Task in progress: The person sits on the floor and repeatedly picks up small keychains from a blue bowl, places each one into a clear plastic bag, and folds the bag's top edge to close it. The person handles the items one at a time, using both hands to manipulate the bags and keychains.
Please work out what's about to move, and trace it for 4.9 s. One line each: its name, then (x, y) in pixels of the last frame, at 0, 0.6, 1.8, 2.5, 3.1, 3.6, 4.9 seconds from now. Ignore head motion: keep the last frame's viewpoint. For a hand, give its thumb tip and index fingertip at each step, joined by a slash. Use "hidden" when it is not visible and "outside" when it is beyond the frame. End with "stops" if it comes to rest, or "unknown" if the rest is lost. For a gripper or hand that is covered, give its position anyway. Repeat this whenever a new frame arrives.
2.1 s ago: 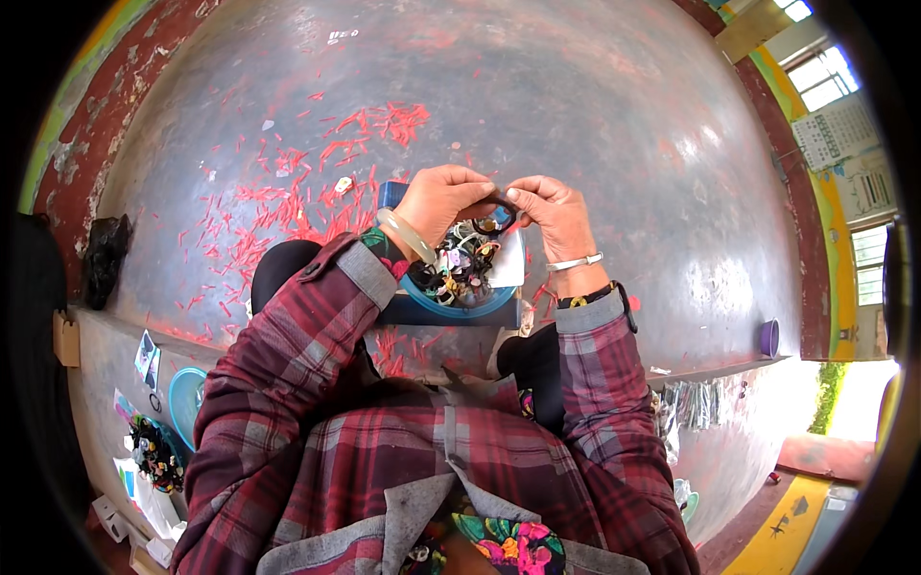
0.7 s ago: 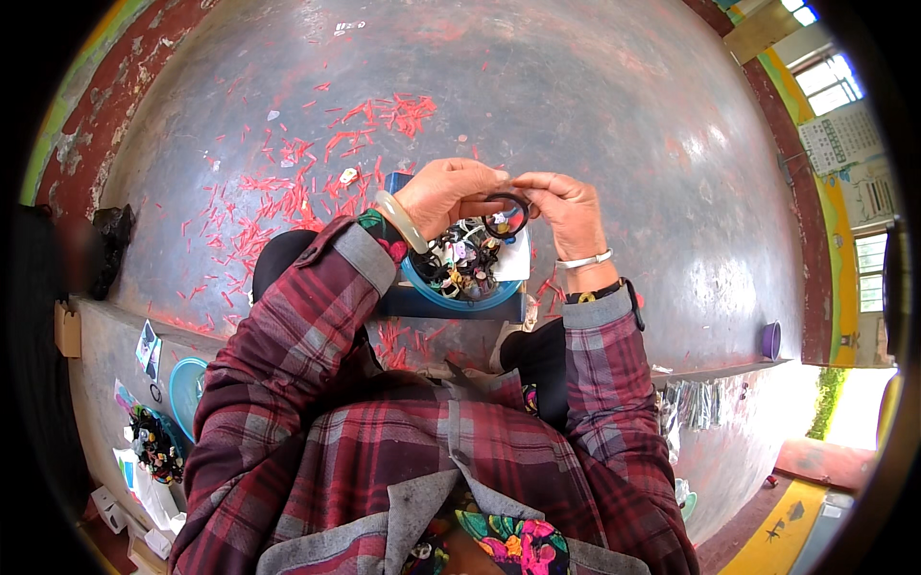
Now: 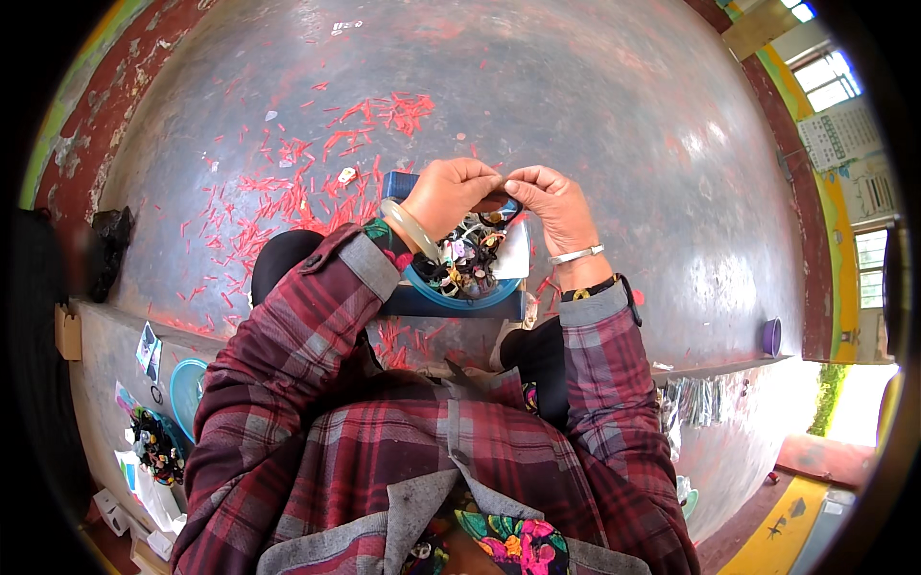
left hand: (492, 178)/(499, 184) (491, 168)/(505, 179) (494, 188)/(494, 192) (488, 178)/(486, 180) (493, 197)/(494, 194) (495, 167)/(500, 180) (490, 161)/(490, 181)
right hand: (513, 184)/(508, 179) (530, 184)/(530, 182) (531, 190)/(533, 191) (534, 181)/(534, 179) (516, 207)/(515, 203) (534, 186)/(528, 187) (546, 167)/(536, 176)

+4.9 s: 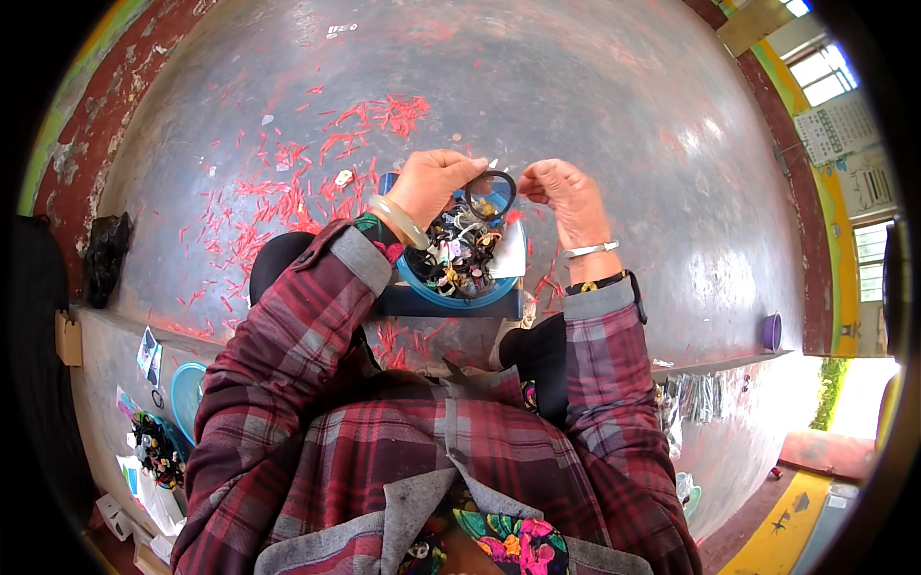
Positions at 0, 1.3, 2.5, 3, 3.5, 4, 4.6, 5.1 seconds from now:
black hair tie in a clear bag: (491, 193) (272, 181) hidden hidden hidden hidden hidden hidden
clear plastic bag with red strip: hidden hidden hidden hidden (511, 246) (523, 243) (504, 184) (480, 165)
left hand: (484, 160)/(484, 180) (231, 182)/(251, 163) (159, 331)/(167, 324) (410, 118)/(434, 143) (431, 148)/(436, 169) (436, 151)/(440, 170) (474, 184)/(479, 186) (466, 178)/(474, 183)
right hand: (539, 164)/(530, 174) (540, 165)/(534, 176) (537, 169)/(530, 180) (537, 218)/(547, 225) (522, 229)/(532, 231) (541, 223)/(544, 222) (530, 194)/(526, 195) (491, 201)/(483, 201)

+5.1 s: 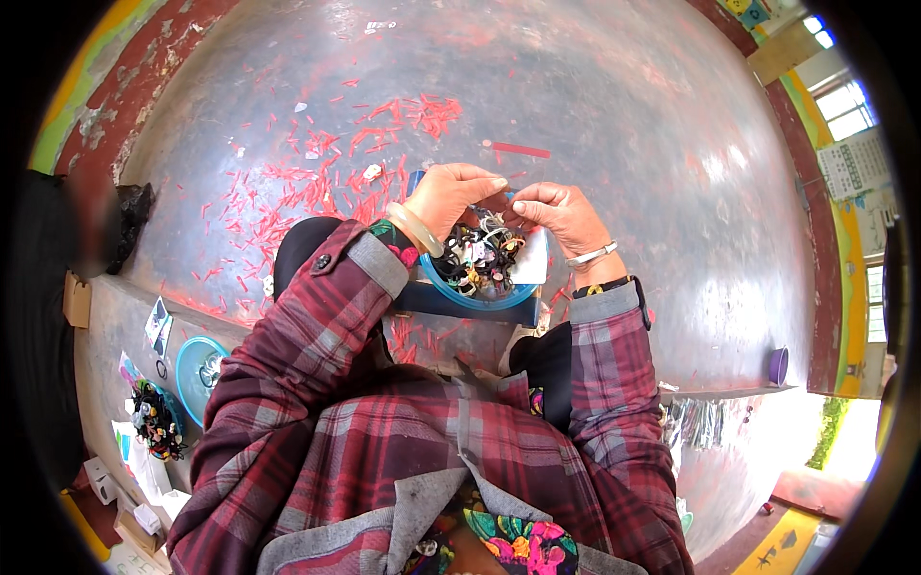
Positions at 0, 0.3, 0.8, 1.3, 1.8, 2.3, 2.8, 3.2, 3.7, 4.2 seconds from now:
clear plastic bag with red strip: (512, 170) (523, 167) (517, 168) (509, 169) (510, 169) (505, 170) (508, 173) (522, 163) (516, 155) (514, 150)
left hand: (499, 181)/(505, 186) (501, 185)/(504, 188) (501, 185)/(505, 187) (499, 187)/(500, 190) (499, 185)/(500, 190) (501, 189)/(488, 195) (503, 188)/(493, 194) (506, 197)/(507, 202) (499, 189)/(496, 195) (496, 180)/(488, 176)

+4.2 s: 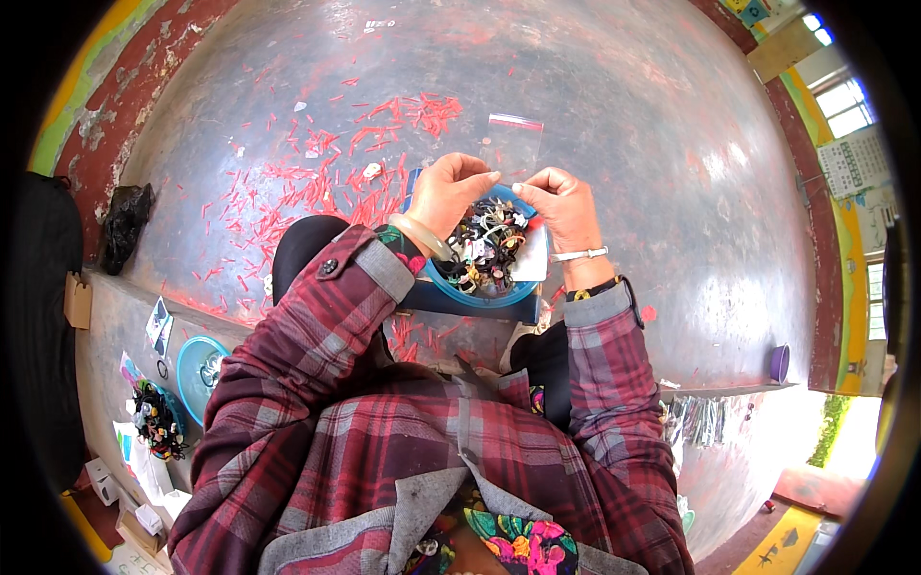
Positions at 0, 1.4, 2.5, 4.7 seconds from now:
clear plastic bag with red strip: (512, 147) (508, 185) (509, 195) (507, 200)
left hand: (494, 177)/(487, 173) (496, 205)/(496, 203) (492, 196)/(495, 201) (500, 187)/(511, 186)

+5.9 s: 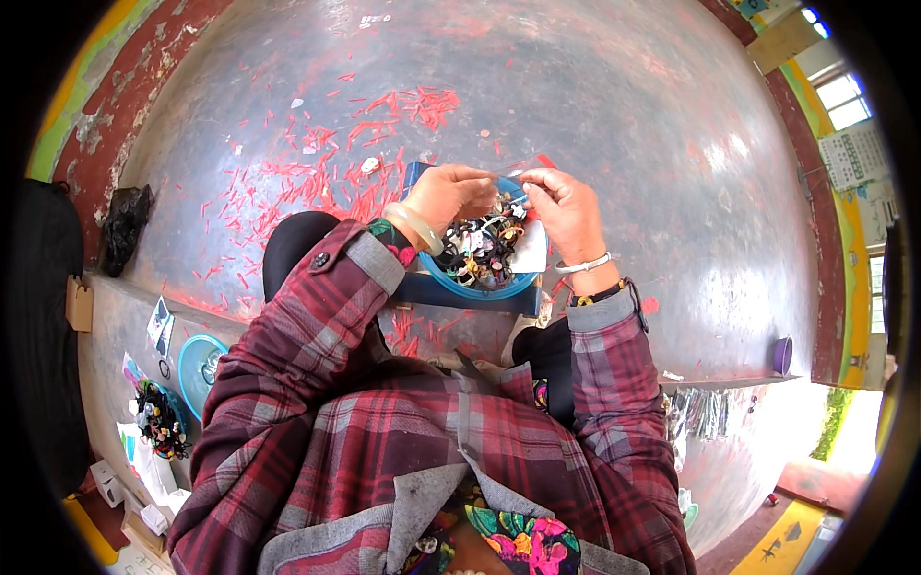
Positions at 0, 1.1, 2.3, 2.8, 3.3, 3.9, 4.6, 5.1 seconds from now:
clear plastic bag with red strip: (511, 178) (490, 154) (481, 157) (480, 157) (485, 159) (481, 160) stops
pale green and white hair tie: hidden hidden hidden hidden hidden (479, 219) (514, 195) (514, 189)
left hand: (486, 179)/(492, 177) (473, 148)/(473, 147) (472, 150)/(467, 149) (469, 152)/(466, 151) (472, 154)/(468, 151) (470, 154)/(467, 153) (463, 148)/(465, 146) (467, 150)/(472, 153)
right hand: (526, 189)/(521, 178) (529, 178)/(524, 165) (514, 208)/(514, 202) (523, 208)/(519, 205) (472, 208)/(481, 197) (505, 211)/(500, 202) (542, 189)/(538, 172) (533, 173)/(527, 172)

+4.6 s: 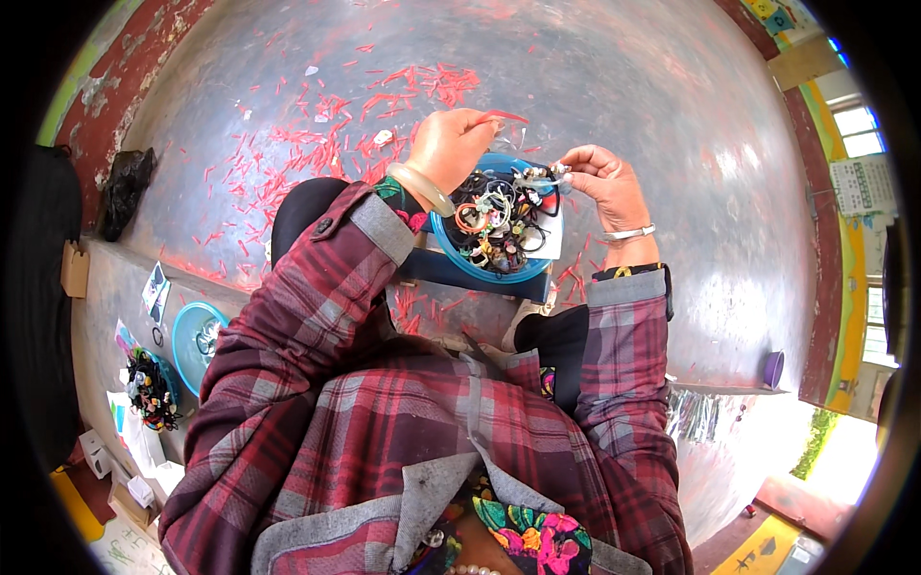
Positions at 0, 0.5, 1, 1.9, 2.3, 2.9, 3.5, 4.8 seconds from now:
clear plastic bag with red strip: (505, 134) (506, 135) (491, 124) (490, 123) (496, 125) (480, 121) (496, 132) (512, 147)
pale green and white hair tie: (538, 180) (538, 174) (532, 170) (514, 155) (512, 166) (499, 165) (516, 162) (608, 176)
black hair tie with charm: (545, 194) (543, 198) (532, 182) (507, 181) hidden hidden hidden hidden
left hand: (491, 126)/(492, 125) (496, 128)/(499, 132) (483, 122)/(489, 123) (476, 123)/(487, 126) (484, 126)/(496, 132) (470, 128)/(489, 133) (482, 134)/(499, 138) (507, 150)/(508, 152)
right hand: (568, 177)/(564, 159) (559, 160)/(552, 158) (558, 153)/(552, 154) (539, 155)/(537, 152) (536, 169)/(531, 164) (495, 189)/(496, 146) (512, 181)/(512, 152) (597, 169)/(594, 157)

